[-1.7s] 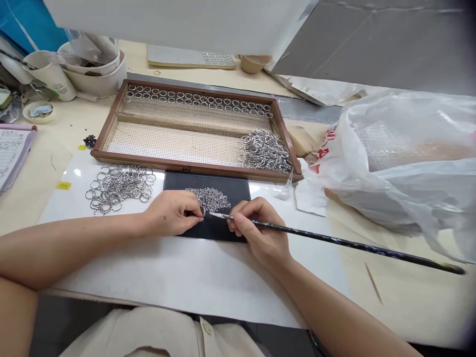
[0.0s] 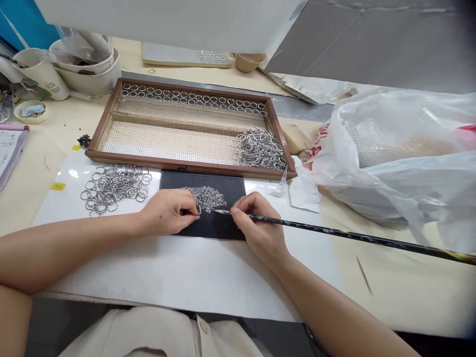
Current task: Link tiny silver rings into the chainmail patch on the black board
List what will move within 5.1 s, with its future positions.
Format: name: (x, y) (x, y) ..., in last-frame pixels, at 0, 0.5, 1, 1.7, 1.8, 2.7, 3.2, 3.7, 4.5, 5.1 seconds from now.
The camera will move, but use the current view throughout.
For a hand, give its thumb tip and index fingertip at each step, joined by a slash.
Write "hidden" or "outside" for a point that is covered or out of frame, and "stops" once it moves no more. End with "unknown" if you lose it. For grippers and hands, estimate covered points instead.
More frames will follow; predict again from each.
long black patterned picker pencil with white tip: (342, 234) (342, 233) (247, 273) (232, 269) (232, 267) (231, 269) (230, 266) (228, 263) (341, 240) (339, 236)
right hand: (233, 208)/(243, 217) (233, 207)/(242, 216) (230, 219)/(223, 217) (216, 227)/(220, 227) (216, 227)/(219, 225) (214, 229)/(218, 226) (215, 226)/(219, 223) (215, 225)/(216, 221) (238, 210)/(235, 211) (233, 211)/(236, 217)

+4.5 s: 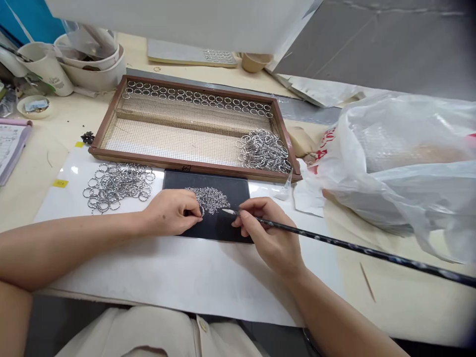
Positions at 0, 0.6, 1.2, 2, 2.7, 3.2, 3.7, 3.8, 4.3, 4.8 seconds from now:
long black patterned picker pencil with white tip: (350, 246) (346, 242) (322, 243) (319, 246) (321, 249) (347, 248) (346, 244) (346, 244) (338, 249) (311, 259)
right hand: (242, 212)/(239, 213) (237, 213)/(240, 219) (229, 219)/(234, 223) (226, 219)/(231, 224) (226, 220)/(231, 224) (238, 210)/(246, 220) (236, 210)/(244, 220) (236, 210)/(244, 220) (237, 213)/(243, 222) (227, 225)/(231, 230)

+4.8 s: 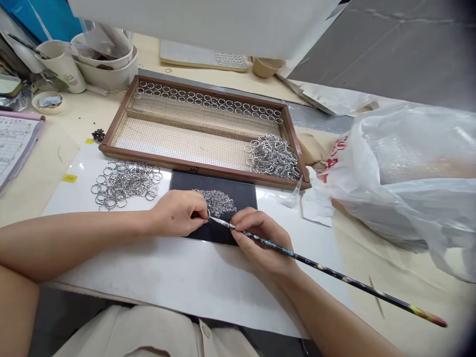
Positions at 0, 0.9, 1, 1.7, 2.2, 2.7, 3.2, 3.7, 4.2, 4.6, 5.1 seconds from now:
long black patterned picker pencil with white tip: (324, 269) (323, 270) (324, 270) (365, 254) (354, 260) (343, 264) (344, 268) (339, 277) (339, 283) stops
right hand: (235, 229)/(239, 234) (234, 228)/(238, 234) (234, 228)/(237, 234) (244, 214)/(254, 226) (246, 218)/(254, 228) (237, 221)/(243, 230) (235, 222)/(243, 230) stops

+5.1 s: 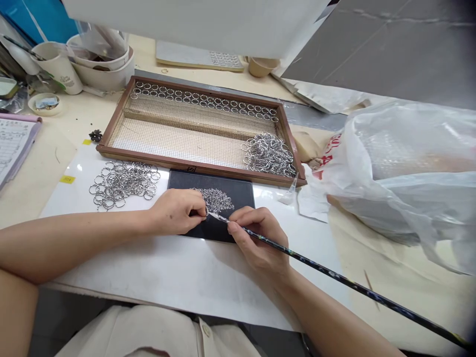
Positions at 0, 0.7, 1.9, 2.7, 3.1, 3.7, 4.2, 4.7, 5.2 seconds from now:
long black patterned picker pencil with white tip: (333, 275) (361, 248) (334, 252) (332, 251) (337, 254) (334, 253) (349, 246) (357, 245) (348, 242)
right hand: (232, 223)/(240, 230) (242, 210)/(252, 221) (238, 217)/(246, 225) (235, 217)/(243, 227) (236, 217)/(243, 226) (235, 218)/(242, 227) (244, 210)/(253, 223) (243, 208)/(253, 219) (246, 211)/(254, 221)

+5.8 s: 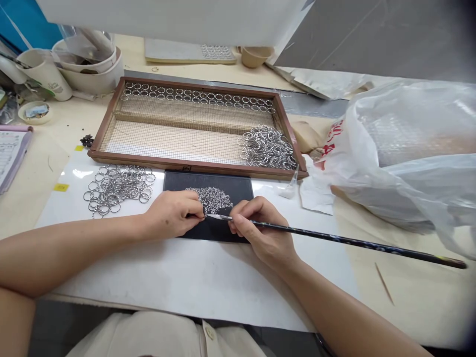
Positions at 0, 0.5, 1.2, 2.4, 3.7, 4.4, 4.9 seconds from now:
long black patterned picker pencil with white tip: (333, 238) (334, 238) (337, 239) (340, 236) (347, 221) (346, 222) (352, 221)

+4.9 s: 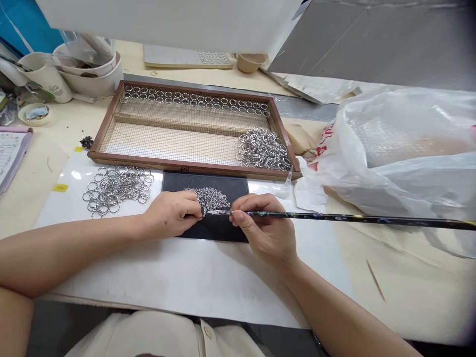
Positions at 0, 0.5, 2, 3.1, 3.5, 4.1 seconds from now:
long black patterned picker pencil with white tip: (340, 218) (338, 223) (354, 206) (315, 216) (306, 217) (304, 218)
right hand: (233, 211)/(242, 215) (231, 214)/(239, 218) (241, 200)/(248, 207) (237, 205)/(246, 213) (232, 209)/(242, 216) (231, 209)/(241, 216)

